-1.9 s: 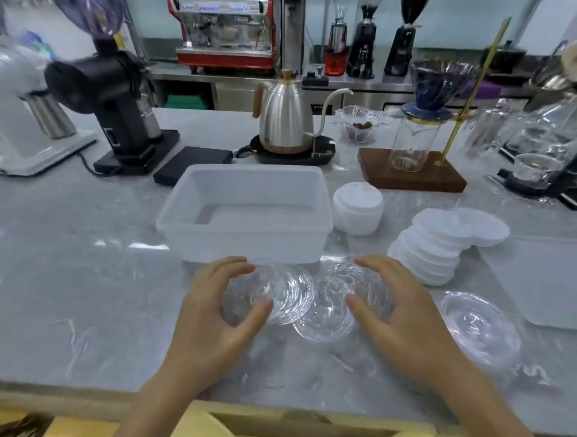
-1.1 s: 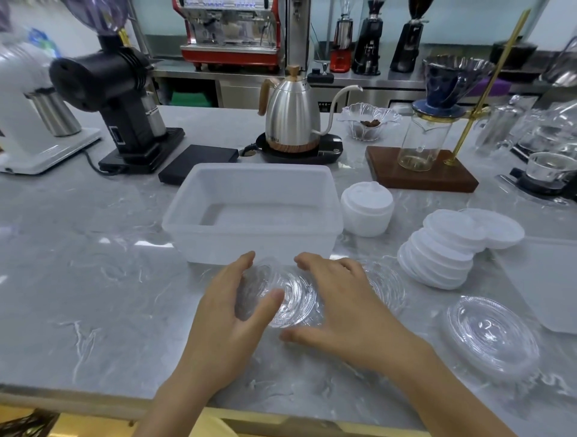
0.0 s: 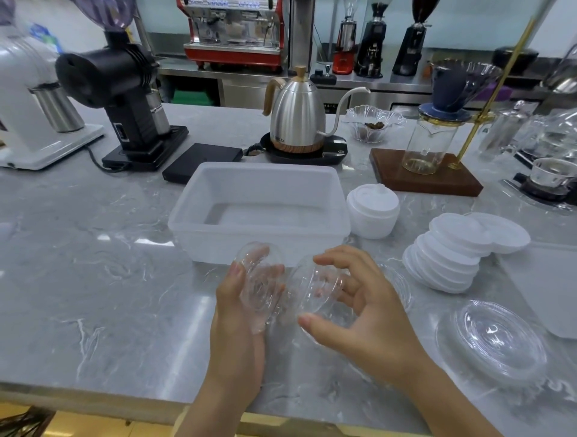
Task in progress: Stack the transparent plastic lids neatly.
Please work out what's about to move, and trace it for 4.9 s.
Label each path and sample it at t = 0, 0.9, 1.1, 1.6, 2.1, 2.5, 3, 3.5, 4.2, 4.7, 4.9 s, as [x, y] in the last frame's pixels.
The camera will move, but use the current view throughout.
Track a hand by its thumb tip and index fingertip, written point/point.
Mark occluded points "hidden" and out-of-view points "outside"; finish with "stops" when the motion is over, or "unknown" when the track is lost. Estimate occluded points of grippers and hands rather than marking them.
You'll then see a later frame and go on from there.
stack of transparent plastic lids: [259, 285] [283, 290] [283, 285] [288, 278] [279, 274] [285, 278] [283, 277] [278, 275] [281, 276] stops
transparent plastic lid: [353, 337] [353, 337] [353, 337] [353, 337] [353, 337] [364, 311] [386, 276] [342, 266] hidden hidden hidden
left hand: [246, 268]/[277, 253] [285, 275]/[304, 261] [303, 283]/[302, 255] [320, 303]/[303, 227] [312, 293]/[291, 236] [315, 305]/[298, 240] [314, 302]/[297, 239] [311, 301]/[293, 244] [311, 299]/[288, 237] [316, 320]/[290, 236] [317, 322]/[298, 241]
right hand: [300, 324]/[310, 266] [297, 330]/[313, 241] [277, 330]/[290, 246] [281, 330]/[286, 236] [350, 393]/[348, 291] [343, 356]/[350, 267] [374, 283]/[389, 238] [360, 279]/[365, 262] [291, 311]/[300, 298] [296, 322]/[291, 301] [299, 325]/[292, 307]

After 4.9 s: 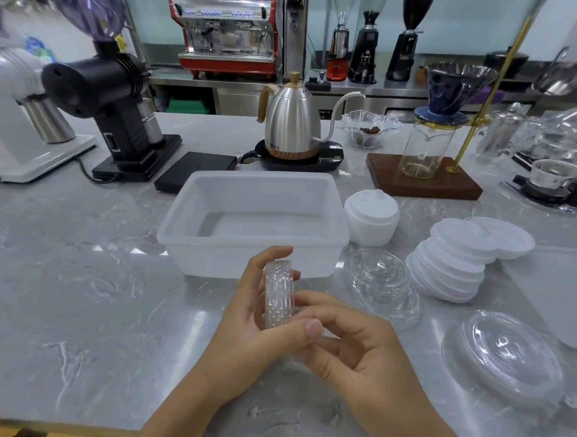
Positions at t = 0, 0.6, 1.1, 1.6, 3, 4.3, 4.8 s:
transparent plastic lid: [389, 302] [389, 302] [389, 302] [389, 302] [389, 302] [374, 307] [364, 302]
right hand: [297, 345]/[289, 326] [350, 280]/[365, 241] [347, 278]/[374, 255] [349, 324]/[375, 242] unknown

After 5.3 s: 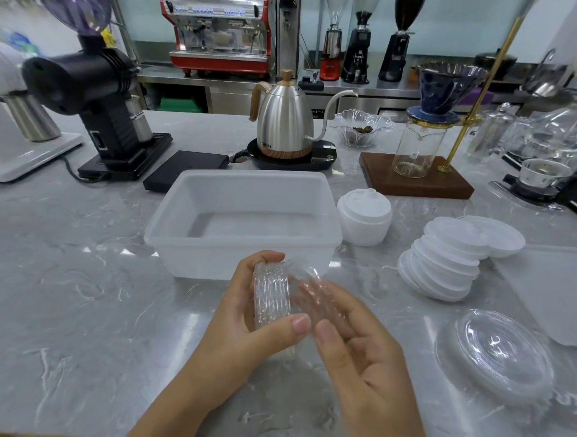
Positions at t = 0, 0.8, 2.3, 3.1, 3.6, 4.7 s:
stack of transparent plastic lids: [271, 298] [270, 299] [274, 305] [332, 310] [359, 299] [343, 293]
short pile of transparent lids: [503, 353] [503, 353] [503, 353] [503, 353] [500, 350] [424, 315]
left hand: [303, 328]/[286, 264] [308, 329]/[280, 256] [311, 345]/[293, 267] [367, 333]/[349, 268] [393, 312]/[375, 259] [380, 303]/[363, 250]
right hand: [313, 323]/[314, 278] [274, 363]/[287, 297] [290, 356]/[284, 315] [511, 336]/[523, 293] [465, 391]/[497, 289] [409, 351]/[403, 267]

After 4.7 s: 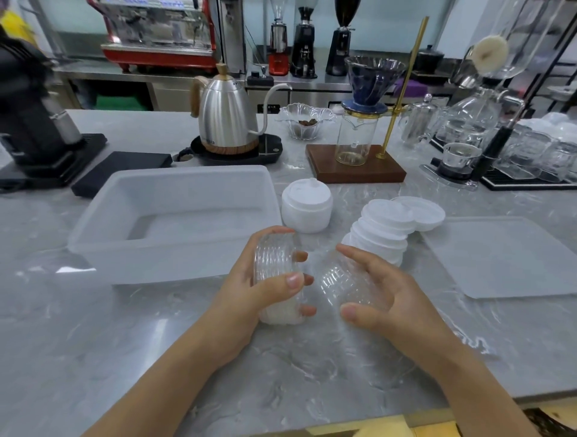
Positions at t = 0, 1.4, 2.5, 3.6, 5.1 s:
stack of transparent plastic lids: [278, 277] [279, 275] [277, 278] [286, 278] [287, 265]
short pile of transparent lids: [352, 287] [325, 271] [309, 283] hidden hidden
left hand: [307, 280]/[298, 235] [311, 271]/[294, 232] [314, 281]/[295, 236] [308, 286]/[296, 238] [273, 271]/[288, 243]
right hand: [340, 321]/[335, 247] [302, 271]/[308, 233] [321, 272]/[301, 221] [271, 285]/[281, 232] [273, 302]/[300, 191]

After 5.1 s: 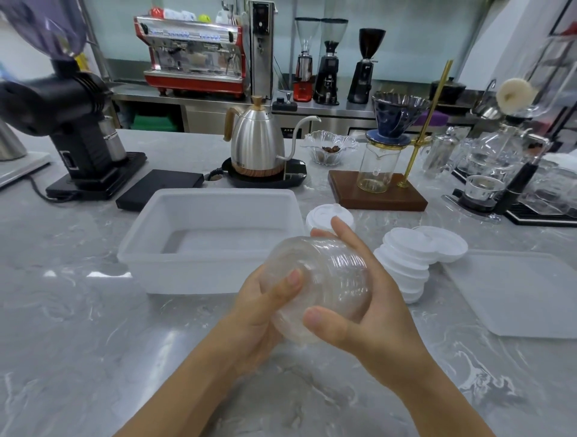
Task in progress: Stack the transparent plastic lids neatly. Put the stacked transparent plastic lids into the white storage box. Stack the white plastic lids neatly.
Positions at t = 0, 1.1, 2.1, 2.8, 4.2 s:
stack of transparent plastic lids: [317, 287] [256, 207] [265, 236] [265, 235] [264, 230]
left hand: [311, 292]/[314, 265] [259, 191]/[251, 199] [268, 214]/[241, 228] [254, 223]/[244, 223] [325, 174]/[327, 173]
right hand: [306, 321]/[332, 219] [265, 193]/[271, 191] [273, 215]/[270, 212] [270, 210]/[265, 214] [373, 177]/[366, 179]

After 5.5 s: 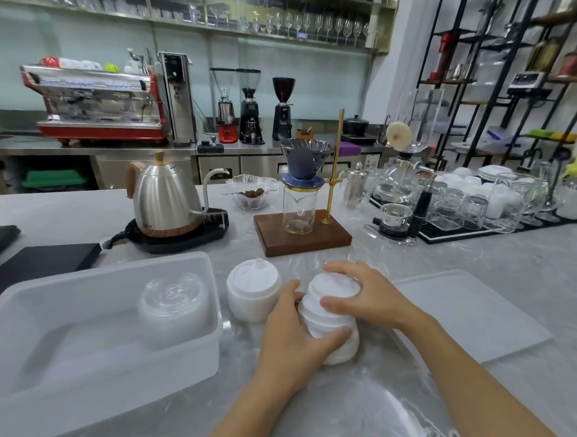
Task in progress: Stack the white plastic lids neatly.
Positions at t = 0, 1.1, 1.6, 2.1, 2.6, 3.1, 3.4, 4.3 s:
bunch of white plastic lids: [332, 296] [336, 283] [322, 293] [322, 290] [312, 293] [297, 296] [296, 300] [277, 309]
small pile of white plastic lids: [337, 345] [337, 345] [337, 345] [337, 345] [337, 345] [337, 345] [337, 345] [326, 329]
left hand: [351, 334]/[301, 274] [351, 324]/[305, 265] [347, 326]/[303, 261] [348, 323]/[305, 256] [326, 302]/[325, 270] [297, 293]/[305, 275] [302, 298]/[311, 279] [266, 282]/[285, 274]
right hand: [323, 303]/[320, 271] [350, 258]/[323, 252] [332, 274]/[305, 265] [330, 276]/[307, 262] [300, 318]/[308, 259] [317, 303]/[315, 267] [318, 296]/[310, 267] [317, 365]/[308, 290]

